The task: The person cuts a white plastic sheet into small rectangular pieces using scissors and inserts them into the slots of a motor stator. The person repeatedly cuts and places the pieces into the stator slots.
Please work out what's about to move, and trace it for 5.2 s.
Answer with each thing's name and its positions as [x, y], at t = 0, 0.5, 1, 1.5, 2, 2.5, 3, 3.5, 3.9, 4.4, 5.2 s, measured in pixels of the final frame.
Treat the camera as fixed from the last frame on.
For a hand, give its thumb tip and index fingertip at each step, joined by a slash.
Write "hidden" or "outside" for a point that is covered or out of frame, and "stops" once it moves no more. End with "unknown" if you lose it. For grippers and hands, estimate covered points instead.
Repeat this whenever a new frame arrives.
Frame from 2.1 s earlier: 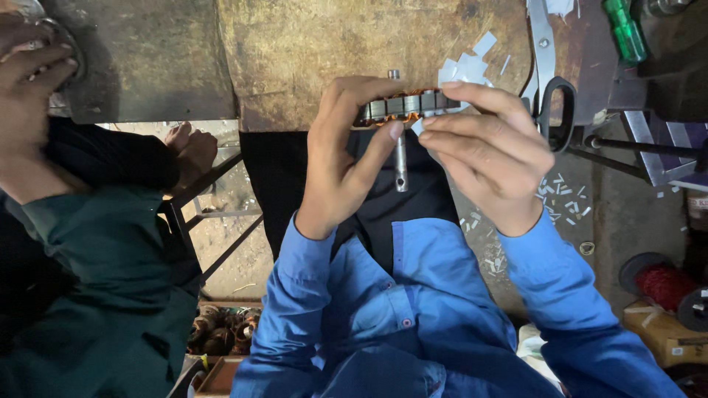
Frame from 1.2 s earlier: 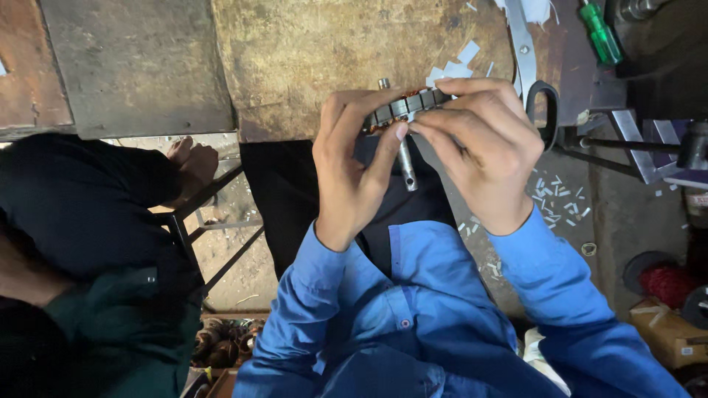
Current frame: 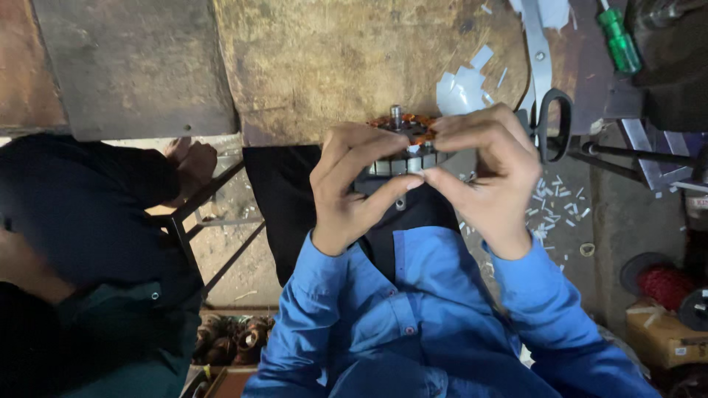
motor stator with copper coils and shaft: [400, 149] [403, 140] [407, 110] [413, 116] [362, 69] stops
large black-handled scissors: [540, 77] [540, 77] [540, 77] [540, 77] [540, 77] [540, 77] [525, 119] [481, 179] [458, 178] [469, 182] [461, 190]
small white plastic piece: [414, 150] [428, 126] hidden hidden hidden hidden hidden hidden hidden hidden hidden
small white plastic piece: hidden hidden hidden hidden hidden [462, 154] [462, 113] [456, 123] [453, 130] [441, 142] [438, 153]
left hand: [421, 182]/[398, 137] [406, 156]/[411, 121] [390, 134]/[389, 127] [390, 132]/[389, 129] [343, 93]/[330, 79] [450, 161]/[447, 151] [454, 109]/[435, 113] [446, 125]/[450, 119] [449, 139]/[450, 135] [439, 148]/[437, 147] [429, 159]/[434, 145]
right hand: [418, 164]/[444, 142] [413, 151]/[447, 127] [426, 127]/[440, 124] [438, 142]/[437, 133] [449, 158]/[456, 131] [498, 163]/[510, 151] [523, 205]/[546, 188] [468, 235]/[449, 226] [437, 235]/[449, 220] [443, 240]/[454, 223] [460, 243]/[477, 234]

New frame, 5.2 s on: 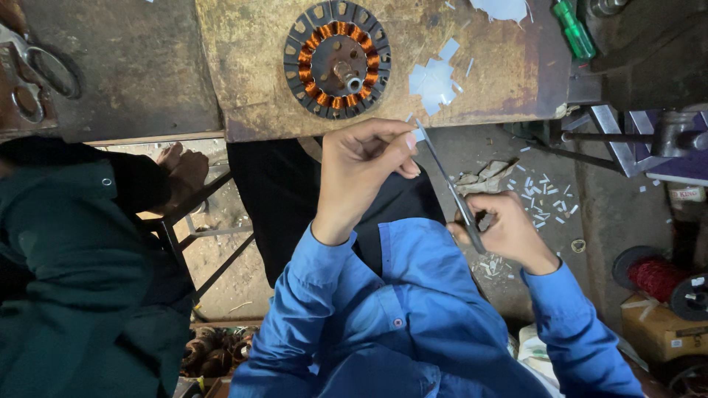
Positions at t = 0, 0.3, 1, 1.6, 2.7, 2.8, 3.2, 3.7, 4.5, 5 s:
motor stator with copper coils and shaft: [337, 60] [337, 60] [337, 60] [337, 60] [337, 60] [337, 60] [337, 60] [346, 70] [384, 102] [388, 109]
large black-handled scissors: [448, 180] [517, 85] [511, 61] stops
small white plastic piece: [418, 135] [406, 141] [406, 169] [421, 176] [413, 177] [413, 170] [431, 98] [454, 5] [412, 108] [407, 118]
left hand: [410, 141]/[415, 128] [396, 149]/[402, 142] [398, 171]/[397, 163] [416, 193]/[404, 176] [416, 183]/[402, 174] [419, 174]/[407, 167] [313, 59]/[286, 43] [343, 63]/[314, 29] [397, 114]/[386, 76] [397, 127]/[396, 87]
right hand: [450, 232]/[467, 223] [503, 150]/[548, 132] [415, 180]/[416, 162] [424, 174]/[426, 169] [423, 175]/[420, 164] [428, 174]/[425, 160] [483, 146]/[482, 143] [471, 33]/[475, 19] [421, 112]/[419, 103] [421, 124]/[423, 115]

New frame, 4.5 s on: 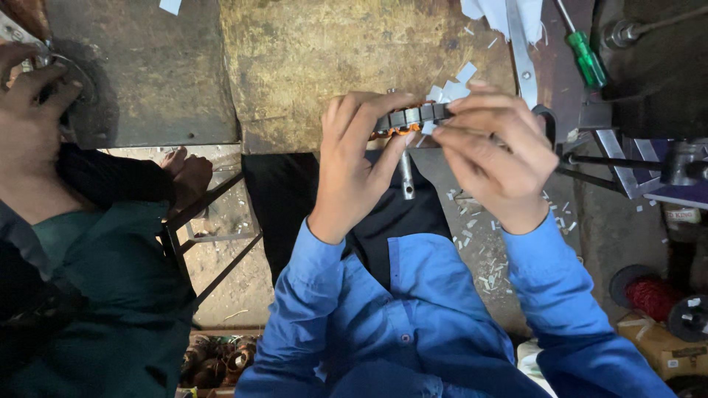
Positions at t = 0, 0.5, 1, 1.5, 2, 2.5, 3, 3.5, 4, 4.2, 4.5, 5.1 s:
motor stator with copper coils and shaft: [400, 119] [404, 127] [411, 117] [416, 116] [403, 142] [398, 151] [401, 137] [391, 132] [395, 121] [360, 100] [369, 89] [369, 89]
large black-handled scissors: [528, 91] [528, 91] [528, 91] [528, 91] [528, 91] [528, 91] [528, 91] [528, 91] [528, 91] [528, 91] [528, 91] [521, 110]
small white plastic piece: [428, 128] [423, 138] [426, 126] [424, 127] [412, 131] [407, 148] hidden hidden hidden hidden hidden hidden
left hand: [412, 133]/[404, 96] [412, 146]/[414, 107] [420, 135]/[417, 96] [419, 134]/[422, 95] [422, 174]/[405, 115] [416, 184]/[402, 138] [394, 151]/[397, 117] [392, 140]/[367, 116] [392, 145]/[394, 140] [354, 104]/[349, 88] [348, 94]/[329, 79] [439, 156]/[444, 150]
right hand: [437, 132]/[437, 124] [436, 144]/[440, 136] [440, 133]/[435, 125] [437, 128]/[437, 116] [404, 153]/[435, 119] [407, 166]/[429, 138] [399, 148]/[419, 126] [420, 133]/[448, 117] [410, 131]/[412, 130] [437, 121]/[455, 92] [441, 162]/[451, 136] [503, 171]/[525, 173]

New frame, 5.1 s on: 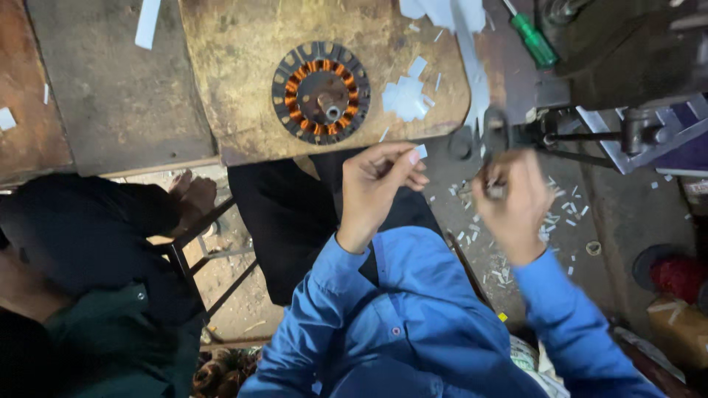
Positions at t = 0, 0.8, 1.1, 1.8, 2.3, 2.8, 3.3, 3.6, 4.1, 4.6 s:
motor stator with copper coils and shaft: [321, 93] [321, 93] [321, 93] [321, 93] [321, 93] [321, 93] [321, 93] [321, 93] [321, 93] [357, 106]
large black-handled scissors: [480, 102] [445, 177] [429, 199] [419, 195] [435, 179] [475, 78] [489, 72] stops
small white plastic piece: [419, 151] [419, 152] [407, 160] [401, 153] [397, 156] [399, 173] [417, 175] [409, 183] [407, 189] [409, 102]
left hand: [412, 155]/[418, 149] [410, 158]/[415, 151] [401, 163]/[405, 157] [397, 163]/[400, 159] [393, 165]/[398, 162] [390, 178]/[392, 171] [407, 191]/[404, 178] [407, 198]/[400, 183] [407, 194]/[394, 187] [352, 117]/[337, 84]
right hand: [479, 163]/[500, 163] [430, 253]/[427, 227] [430, 251]/[439, 234] [411, 257]/[416, 230] [419, 240]/[427, 228] [447, 133]/[456, 112] [421, 182]/[424, 173] [413, 184]/[417, 180] [416, 192]/[413, 182] [424, 103]/[425, 100]

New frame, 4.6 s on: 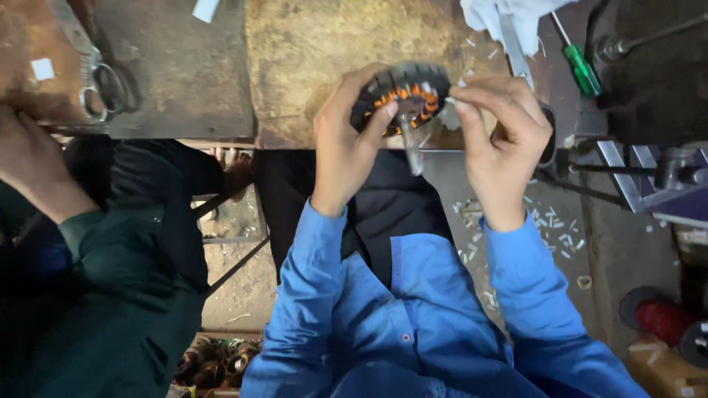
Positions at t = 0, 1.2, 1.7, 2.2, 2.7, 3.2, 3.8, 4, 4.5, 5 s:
motor stator with copper coils and shaft: [398, 99] [414, 117] [416, 116] [407, 145] [401, 143] [408, 138] [393, 125] [384, 142] [385, 145] [402, 142]
small white plastic piece: [450, 101] [424, 130] [417, 127] [409, 144] [408, 140] [425, 131] hidden hidden hidden hidden
left hand: [390, 111]/[382, 77] [415, 138]/[401, 109] [414, 137]/[402, 105] [414, 174]/[401, 131] [404, 172]/[399, 132] [400, 154]/[410, 128] [389, 154]/[377, 118] [382, 156]/[373, 135] [385, 169]/[374, 135] [399, 169]/[399, 132]
right hand: [464, 103]/[466, 100] [438, 143]/[435, 133] [430, 141]/[429, 122] [413, 157]/[435, 134] [407, 158]/[426, 135] [412, 153]/[440, 130] [404, 146]/[415, 119] [391, 155]/[410, 135] [398, 154]/[407, 135] [410, 153]/[420, 131]

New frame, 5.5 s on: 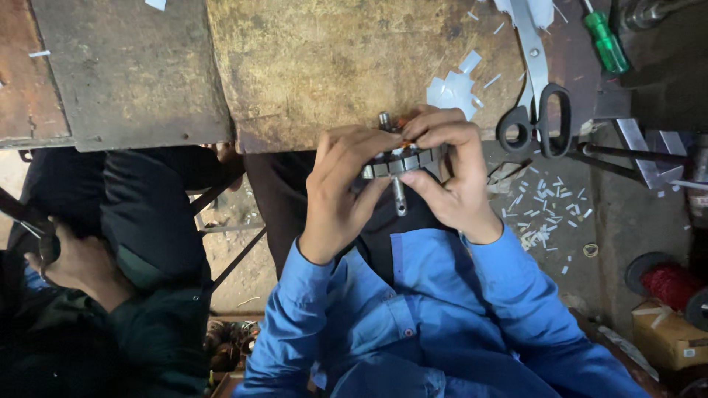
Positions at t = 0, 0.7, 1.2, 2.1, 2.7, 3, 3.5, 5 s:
motor stator with copper coils and shaft: [396, 159] [398, 161] [404, 124] [406, 113] [368, 86] stops
large black-handled scissors: [537, 73] [537, 73] [537, 73] [537, 73] [537, 73] [537, 73] [517, 135] [449, 207]
small white plastic piece: hidden hidden hidden hidden hidden [463, 170] [460, 155] [431, 155]
left hand: [391, 177]/[390, 142] [403, 178]/[396, 147] [400, 144]/[397, 108] [399, 138]/[403, 129] [340, 102]/[323, 85] [460, 176]/[456, 152] [450, 159]/[456, 156] [429, 166]/[434, 166]
right hand: [401, 174]/[427, 141] [411, 179]/[422, 147] [424, 143]/[450, 102] [429, 128]/[431, 123] [451, 160]/[468, 126] [474, 172]/[480, 160] [530, 209]/[528, 190] [434, 262]/[444, 236]

